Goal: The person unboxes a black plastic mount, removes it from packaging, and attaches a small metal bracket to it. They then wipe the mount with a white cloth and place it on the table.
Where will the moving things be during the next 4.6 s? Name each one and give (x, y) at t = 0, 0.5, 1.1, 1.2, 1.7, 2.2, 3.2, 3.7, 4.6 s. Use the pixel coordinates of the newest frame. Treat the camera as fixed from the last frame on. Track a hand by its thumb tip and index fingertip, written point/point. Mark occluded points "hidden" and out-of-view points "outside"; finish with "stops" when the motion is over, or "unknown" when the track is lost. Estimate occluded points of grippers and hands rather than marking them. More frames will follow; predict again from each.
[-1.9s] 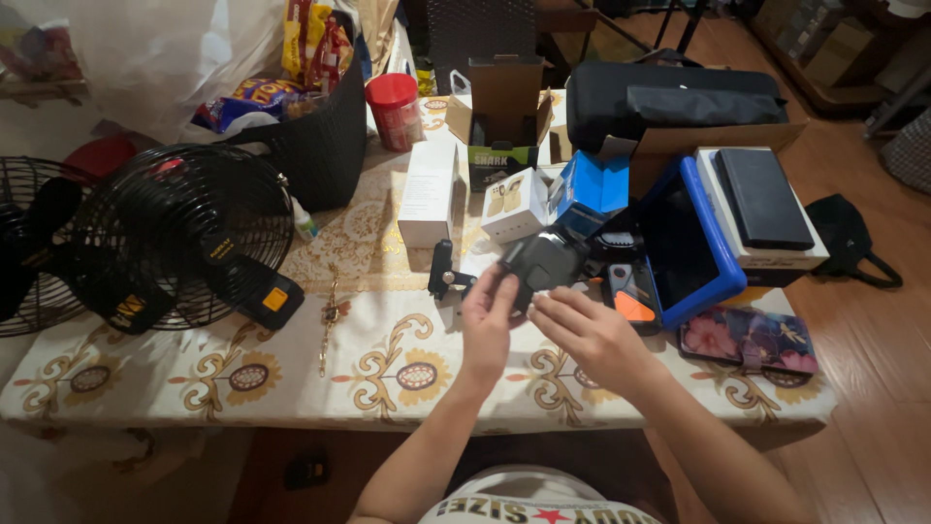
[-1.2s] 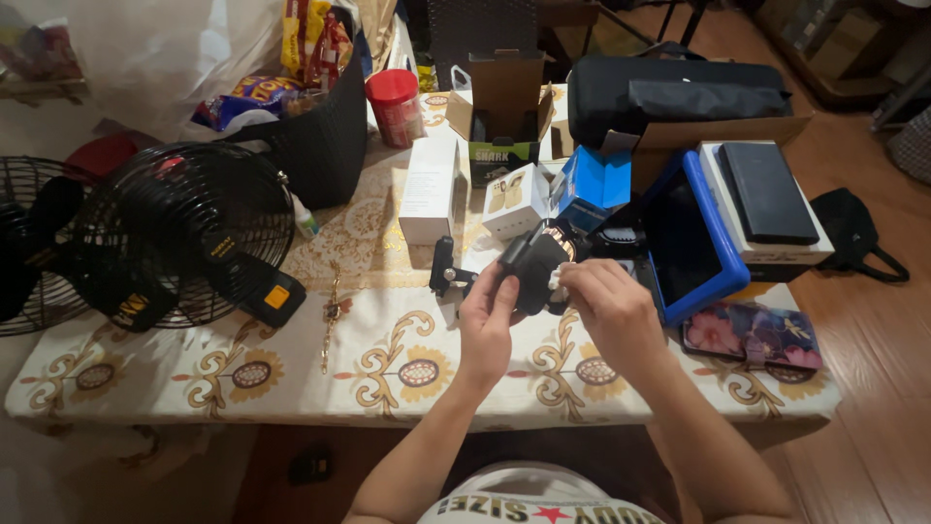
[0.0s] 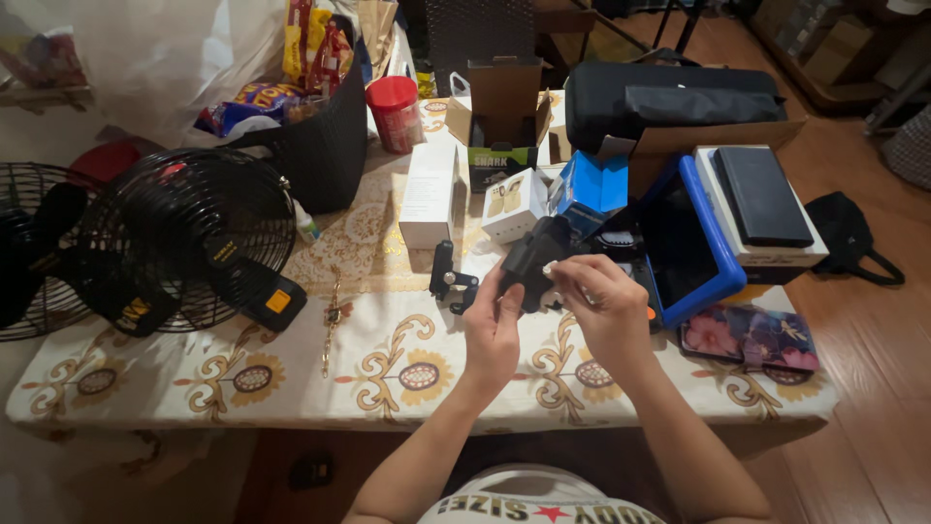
black plastic phone mount with arm: (535, 263) (540, 270) (538, 270) (536, 270) (529, 263) (539, 271) (540, 283) (541, 286) (540, 291)
small white cloth wad: (551, 271) (560, 241) (558, 236) (554, 230) (562, 245) (629, 295) hidden hidden hidden
left hand: (518, 287)/(515, 260) (526, 294)/(520, 262) (526, 295)/(521, 262) (525, 296)/(518, 263) (515, 293)/(505, 261) (500, 274)/(498, 238) (529, 289)/(522, 249) (530, 291)/(524, 252) (538, 296)/(519, 241)
right hand: (559, 279)/(554, 263) (568, 257)/(565, 240) (579, 265)/(563, 230) (578, 266)/(562, 230) (580, 274)/(565, 240) (625, 268)/(628, 267) (562, 289)/(567, 273) (556, 330)/(551, 246) (558, 329)/(550, 252)

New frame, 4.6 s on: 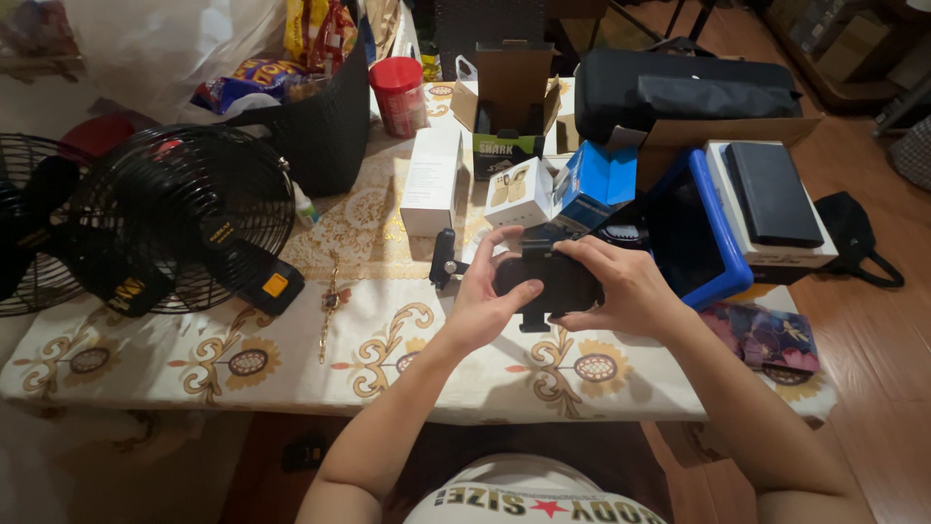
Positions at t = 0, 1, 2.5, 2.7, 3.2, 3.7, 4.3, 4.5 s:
black plastic phone mount with arm: (545, 282) (553, 270) (516, 222) (512, 220) (515, 226) (513, 235) (525, 223) (536, 229)
left hand: (542, 288)/(525, 230) (493, 263)/(519, 242) (493, 205)/(516, 180) (508, 227)/(514, 183) (520, 238)/(521, 204) (501, 213)/(527, 206) (545, 244)/(545, 205) (548, 261)/(543, 209)
right hand: (562, 321)/(557, 242) (560, 289)/(585, 274) (630, 132)/(586, 139) (611, 121)/(595, 161) (540, 206)/(540, 219) (465, 332)/(505, 324) (519, 277)/(534, 238) (546, 147)/(554, 152)

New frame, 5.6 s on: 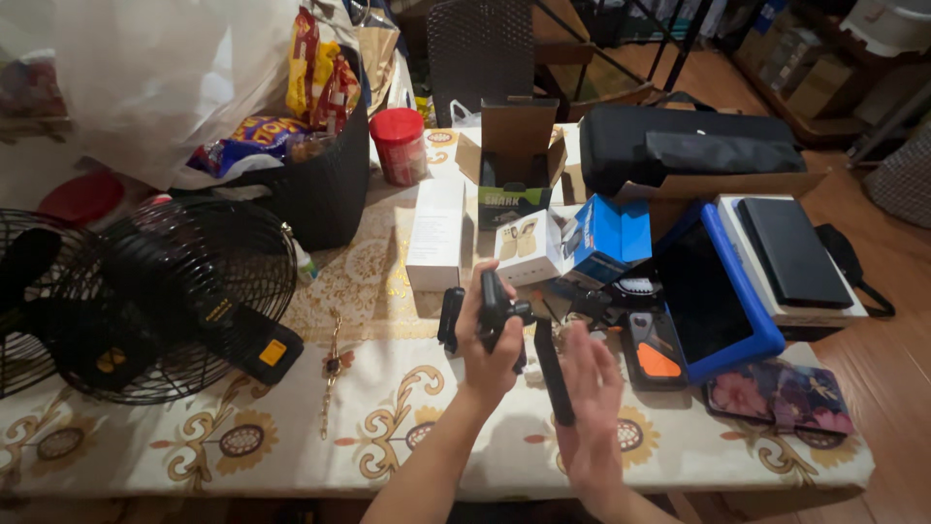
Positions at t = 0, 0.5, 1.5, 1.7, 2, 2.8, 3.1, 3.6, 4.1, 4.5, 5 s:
black plastic phone mount with arm: (499, 311) (505, 301) (518, 343) (509, 324) (512, 319) (535, 316) (554, 326) (535, 319) (535, 321) (533, 323) (514, 312)
left hand: (518, 320)/(496, 265) (528, 306)/(505, 262) (543, 363)/(526, 289) (529, 340)/(506, 272) (532, 327)/(507, 269) (556, 334)/(533, 272) (574, 351)/(557, 282) (536, 327)/(545, 268) (508, 298)/(545, 278) (509, 299)/(539, 280) (469, 279)/(527, 275)
right hand: (585, 414)/(583, 340) (530, 398)/(527, 379) (563, 303)/(519, 315) (606, 351)/(549, 314) (615, 455)/(608, 371) (593, 327)/(577, 350) (655, 227)/(626, 274) (591, 251)/(580, 220) (630, 231)/(603, 256) (628, 223)/(601, 250) (587, 290)/(589, 272)

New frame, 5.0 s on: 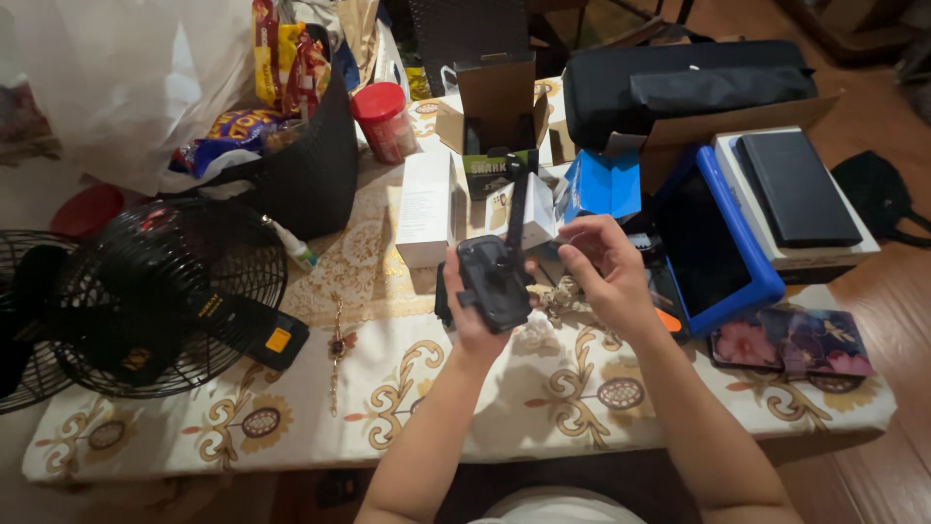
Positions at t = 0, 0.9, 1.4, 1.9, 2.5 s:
black plastic phone mount with arm: (493, 282) (513, 283) (533, 306) (523, 351) (517, 352)
left hand: (444, 254)/(504, 244) (435, 266)/(521, 245) (507, 303)/(502, 254) (481, 318)/(461, 278) (476, 359)/(448, 302)
right hand: (564, 252)/(565, 233) (567, 261)/(560, 251) (546, 304)/(562, 274) (519, 341)/(538, 326) (523, 378)/(524, 325)

